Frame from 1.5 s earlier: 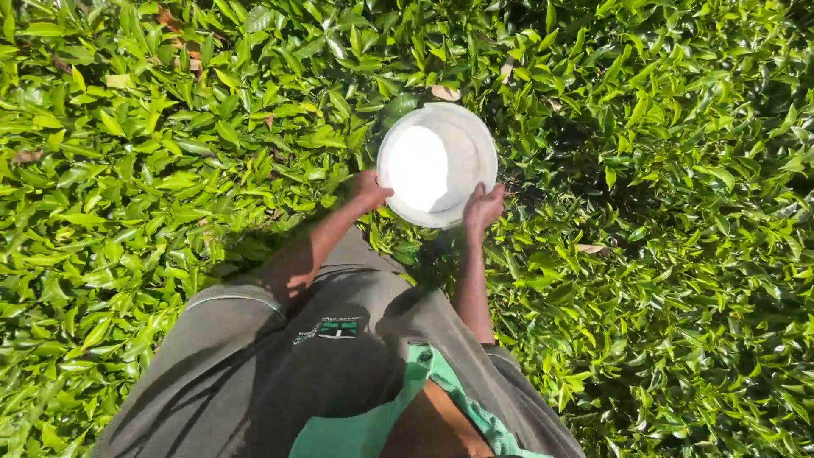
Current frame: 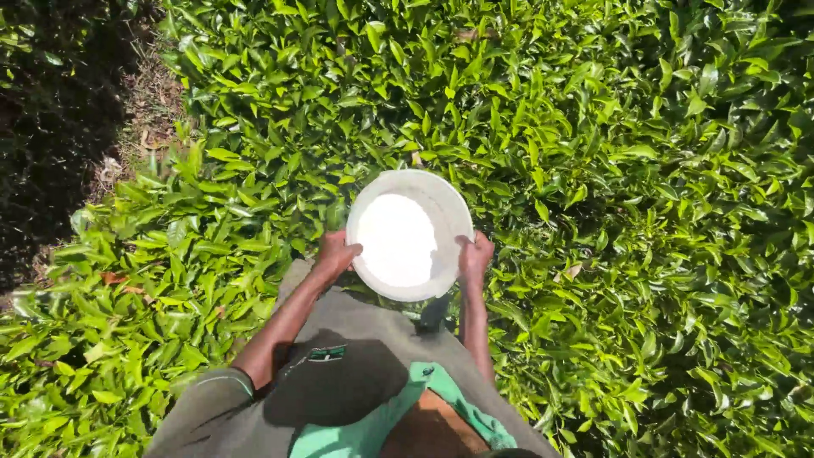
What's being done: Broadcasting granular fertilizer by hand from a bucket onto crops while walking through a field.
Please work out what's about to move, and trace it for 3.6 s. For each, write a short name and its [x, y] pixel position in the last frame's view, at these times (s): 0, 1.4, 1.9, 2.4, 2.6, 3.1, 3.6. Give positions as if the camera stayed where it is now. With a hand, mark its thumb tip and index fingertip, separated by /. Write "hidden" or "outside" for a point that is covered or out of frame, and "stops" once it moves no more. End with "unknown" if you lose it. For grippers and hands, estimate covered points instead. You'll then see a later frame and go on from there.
white plastic bucket of fertilizer: [410, 235] [214, 110] [163, 140] [110, 131] [90, 143] outside outside
left hand: [359, 249]/[356, 235] [201, 152]/[198, 156] [211, 182]/[214, 188] [180, 161]/[179, 174] [172, 170]/[177, 190] [74, 131]/[88, 148] [37, 130]/[37, 139]
right hand: [455, 236]/[456, 231] [236, 67]/[242, 62] [128, 82]/[125, 70] [63, 83]/[50, 67] [22, 97]/[8, 83] outside [32, 160]/[51, 160]

